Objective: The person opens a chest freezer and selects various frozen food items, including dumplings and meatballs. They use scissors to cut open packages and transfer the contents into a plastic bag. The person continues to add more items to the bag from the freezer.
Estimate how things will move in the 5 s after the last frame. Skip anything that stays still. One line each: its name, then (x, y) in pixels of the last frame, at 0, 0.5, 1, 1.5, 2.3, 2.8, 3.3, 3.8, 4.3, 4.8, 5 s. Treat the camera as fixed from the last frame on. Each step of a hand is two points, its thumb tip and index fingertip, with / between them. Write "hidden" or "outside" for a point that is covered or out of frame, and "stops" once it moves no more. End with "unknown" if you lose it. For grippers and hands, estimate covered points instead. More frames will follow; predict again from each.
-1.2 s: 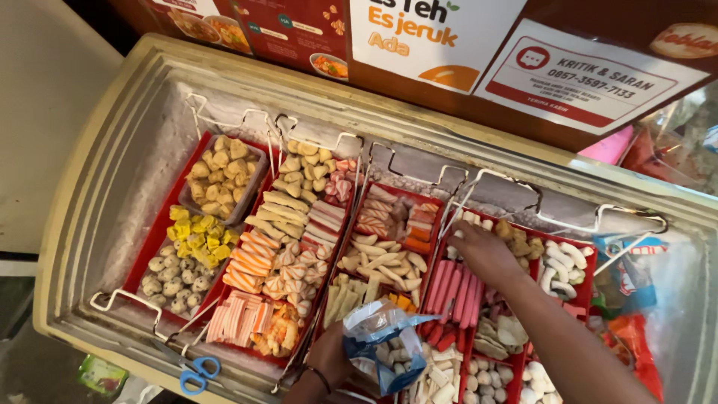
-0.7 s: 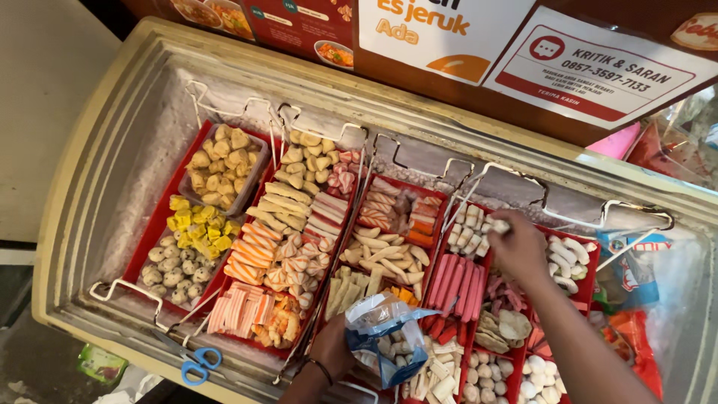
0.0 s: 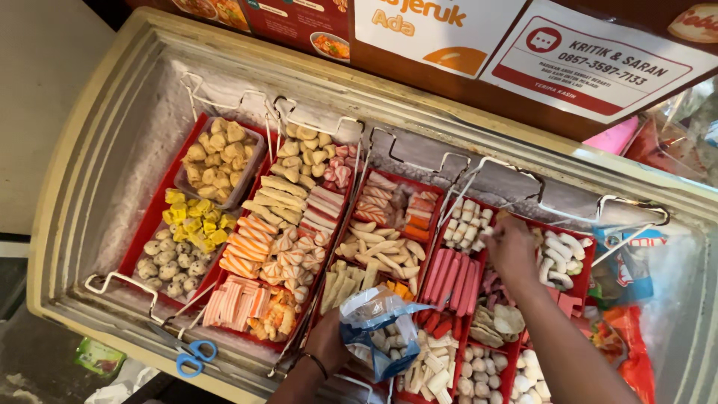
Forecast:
blue plastic frozen food bag: (379, 331) (374, 328) (368, 329) (385, 344) (404, 343) (406, 346) (402, 339) (403, 339) (403, 341) (382, 340) (391, 340)
left hand: (364, 346)/(363, 313) (367, 349)/(366, 315) (352, 341)/(366, 319) (374, 361)/(374, 318) (374, 351)/(379, 321) (378, 349)/(380, 322) (368, 349)/(371, 321) (369, 348)/(370, 317) (369, 348)/(370, 317) (370, 351)/(366, 318) (369, 367)/(368, 339)
right hand: (484, 238)/(499, 233) (407, 328)/(400, 336) (379, 339)/(385, 331) (397, 362)/(391, 355) (498, 217)/(479, 194) (495, 212)/(476, 196) (495, 213)/(482, 199) (479, 257)/(462, 242) (484, 247)/(467, 233) (426, 358)/(410, 359) (401, 352)/(397, 347)

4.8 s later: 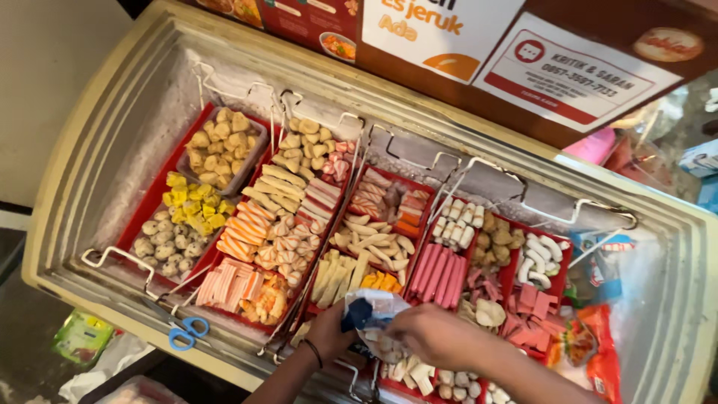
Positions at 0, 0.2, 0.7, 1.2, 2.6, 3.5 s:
blue plastic frozen food bag: (375, 321) (383, 324) (375, 329) (369, 301) (361, 298) (360, 299)
left hand: (363, 334)/(360, 303) (360, 351)/(360, 324) (334, 292)/(342, 281) (329, 269)/(381, 273) (324, 267)/(350, 262) (316, 274)/(351, 274)
right hand: (417, 336)/(401, 337) (393, 334)/(389, 329) (385, 335)/(402, 341) (379, 305)/(374, 288) (458, 240)/(436, 220) (488, 210)/(473, 194)

